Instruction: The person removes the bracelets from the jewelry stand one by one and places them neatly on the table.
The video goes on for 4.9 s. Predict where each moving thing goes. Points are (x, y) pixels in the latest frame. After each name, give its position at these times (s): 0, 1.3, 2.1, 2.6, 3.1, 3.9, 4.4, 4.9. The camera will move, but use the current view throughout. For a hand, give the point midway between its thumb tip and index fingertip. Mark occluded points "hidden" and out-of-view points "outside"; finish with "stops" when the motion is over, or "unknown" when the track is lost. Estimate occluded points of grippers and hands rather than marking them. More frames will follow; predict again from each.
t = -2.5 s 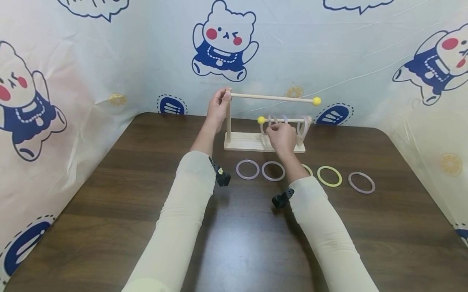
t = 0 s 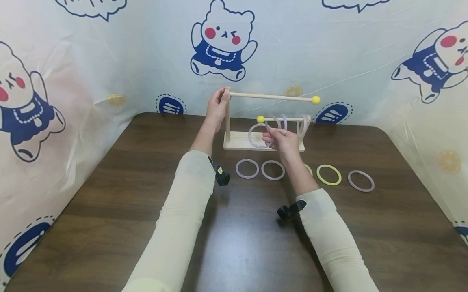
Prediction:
pale pinkish-purple bracelet: (259, 135) (253, 152) (247, 167) (245, 176) (244, 185) (246, 195) stops
right hand: (262, 130) (253, 144) (245, 157) (241, 165) (239, 173) (238, 184) stops

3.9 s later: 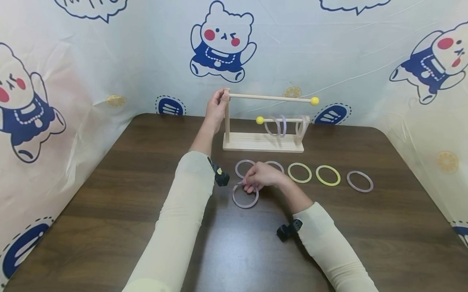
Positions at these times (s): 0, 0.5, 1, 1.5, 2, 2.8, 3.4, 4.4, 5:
right hand: (238, 184) (237, 187) (237, 185) (238, 180) (253, 152) (273, 125) (269, 127) (266, 125) (265, 124)

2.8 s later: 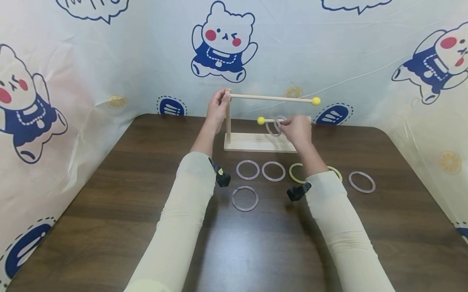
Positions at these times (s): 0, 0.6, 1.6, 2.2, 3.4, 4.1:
pale pinkish-purple bracelet: (273, 127) (271, 127) (269, 126) (267, 124) (263, 127) (265, 131)

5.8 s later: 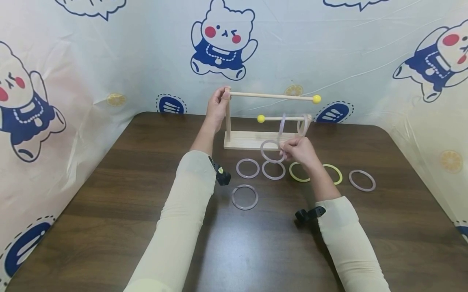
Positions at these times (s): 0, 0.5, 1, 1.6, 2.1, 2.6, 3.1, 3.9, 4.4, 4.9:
pale pinkish-purple bracelet: (273, 151) (274, 156) (275, 161) (277, 169) (277, 178) (277, 184) (278, 189) (278, 194) stops
right hand: (274, 148) (275, 150) (275, 155) (276, 161) (274, 169) (273, 175) (273, 177) (274, 183) stops

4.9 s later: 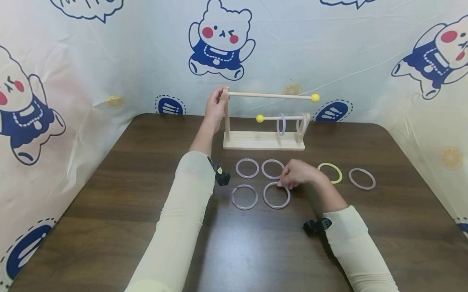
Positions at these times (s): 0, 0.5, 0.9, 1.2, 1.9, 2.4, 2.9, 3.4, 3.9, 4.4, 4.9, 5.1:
lavender bracelet: (282, 124) (282, 124) (282, 124) (282, 124) (282, 124) (281, 125) (280, 125) (280, 124) (279, 124) (276, 123) (271, 122) (269, 122)
right hand: (274, 185) (273, 179) (271, 169) (274, 158) (278, 135) (276, 127) (276, 126) (276, 127) (276, 126) (272, 125) (269, 124) (267, 124)

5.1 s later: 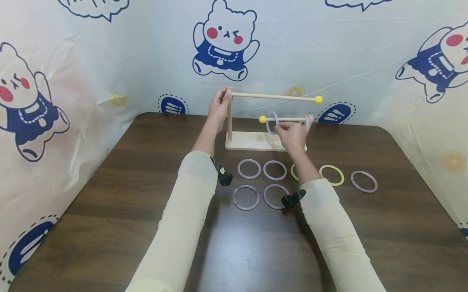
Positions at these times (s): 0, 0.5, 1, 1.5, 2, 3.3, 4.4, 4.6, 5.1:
lavender bracelet: (272, 123) (268, 123) (264, 123) (263, 125) (264, 126) (270, 133) (274, 141) (275, 142) (277, 144)
right hand: (270, 125) (267, 125) (265, 126) (266, 126) (267, 126) (275, 132) (278, 140) stops

